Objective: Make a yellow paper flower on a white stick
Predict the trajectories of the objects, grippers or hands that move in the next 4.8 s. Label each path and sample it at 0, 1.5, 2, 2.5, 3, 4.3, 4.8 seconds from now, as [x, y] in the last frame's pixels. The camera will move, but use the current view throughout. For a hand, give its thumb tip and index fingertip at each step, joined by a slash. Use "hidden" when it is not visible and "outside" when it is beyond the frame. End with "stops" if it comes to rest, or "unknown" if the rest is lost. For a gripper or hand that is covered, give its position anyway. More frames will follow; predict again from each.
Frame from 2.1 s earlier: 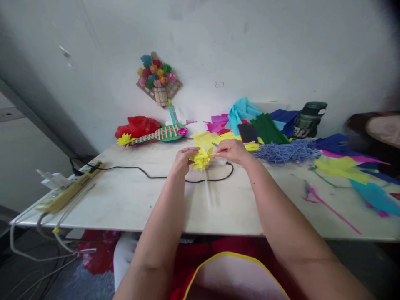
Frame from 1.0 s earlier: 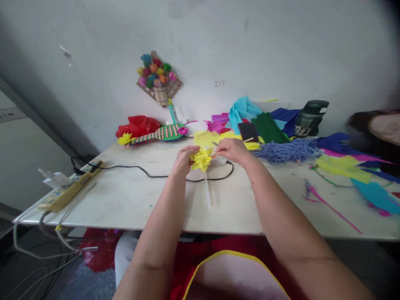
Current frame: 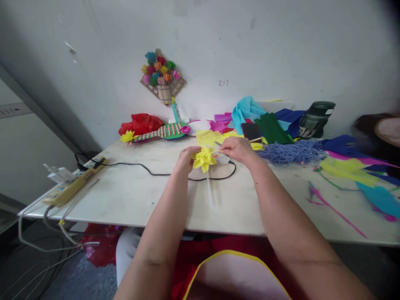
yellow paper flower: [204, 160] [212, 152] [213, 159] [216, 161] [208, 147] stops
thin wooden stick: [224, 146] [233, 146] [227, 145] [225, 145] [232, 144] stops
left hand: [200, 151]/[200, 149] [201, 148]/[203, 145] [204, 151]/[206, 144] [209, 159]/[212, 157] [203, 149]/[203, 148] [208, 155]/[211, 151] [209, 154]/[212, 151]
right hand: [220, 151]/[220, 152] [220, 145]/[221, 145] [219, 149]/[220, 149] [217, 150]/[216, 149] [221, 140]/[220, 144] stops

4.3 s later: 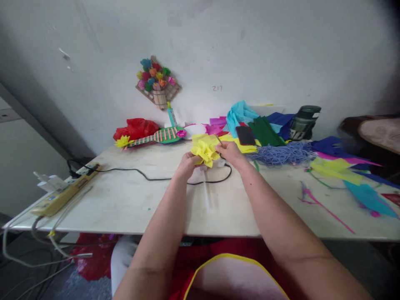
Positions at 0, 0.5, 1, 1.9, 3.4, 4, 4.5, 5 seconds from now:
yellow paper flower: [206, 151] [206, 151] [204, 149] [200, 149] [203, 159] [203, 161] [204, 159] [213, 160]
thin wooden stick: [224, 148] [225, 147] [225, 144] [216, 146] [239, 141] [238, 141] [237, 141] [224, 144]
left hand: [204, 159]/[207, 155] [205, 158]/[208, 154] [203, 157]/[205, 154] [197, 157]/[199, 152] [199, 160]/[199, 158] [198, 161]/[200, 160] [199, 160]/[200, 159] [208, 162]/[210, 158]
right hand: [215, 147]/[217, 150] [214, 146]/[218, 150] [215, 143]/[217, 144] [214, 146]/[217, 153] [227, 144]/[222, 146] [228, 146]/[224, 148] [229, 143]/[226, 144] [213, 149]/[221, 152]

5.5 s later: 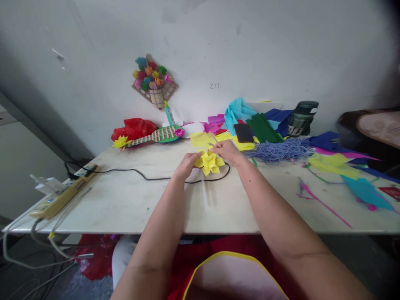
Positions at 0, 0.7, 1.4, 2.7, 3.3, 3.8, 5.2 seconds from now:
thin wooden stick: [221, 145] [218, 147] [218, 149] [211, 148] [211, 148] [218, 148] [217, 150]
left hand: [202, 153]/[203, 160] [201, 154]/[198, 160] [200, 155]/[192, 162] [204, 155]/[197, 162] stops
right hand: [209, 150]/[214, 152] [208, 150]/[214, 152] [215, 139]/[217, 148] [207, 155]/[208, 156] [208, 154]/[204, 152] [213, 149]/[215, 152] [213, 153]/[207, 151]

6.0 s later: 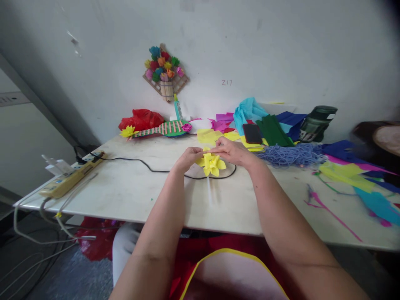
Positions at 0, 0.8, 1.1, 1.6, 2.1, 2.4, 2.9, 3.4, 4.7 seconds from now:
yellow paper flower: [212, 163] [209, 161] [208, 162] [210, 161] [209, 162] [209, 163] [208, 166] [208, 154] [214, 160]
left hand: [208, 154]/[204, 159] [207, 150]/[205, 153] [208, 150]/[204, 154] [208, 147]/[203, 153] [209, 149]/[205, 154] [209, 149]/[204, 155] [208, 153]/[205, 157] [204, 144]/[202, 149] [210, 150]/[207, 154]
right hand: [216, 154]/[211, 153] [216, 152]/[210, 153] [214, 153]/[210, 153] [214, 151]/[209, 151] [215, 153]/[208, 153] [215, 155]/[208, 156] [215, 157]/[208, 157] [222, 142]/[224, 148] [217, 143]/[225, 148]

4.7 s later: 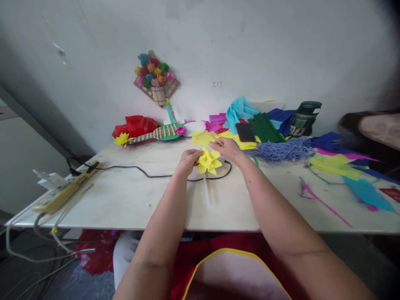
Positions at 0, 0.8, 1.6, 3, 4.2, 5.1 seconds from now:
left hand: [204, 152]/[202, 156] [204, 153]/[202, 157] [206, 155]/[205, 159] [193, 143]/[194, 147] [204, 154]/[203, 155] [205, 156]/[204, 158]
right hand: [210, 144]/[218, 148] [212, 147]/[211, 147] [211, 149]/[212, 155] [208, 150]/[206, 150] [207, 150]/[203, 150] [208, 154]/[204, 154]

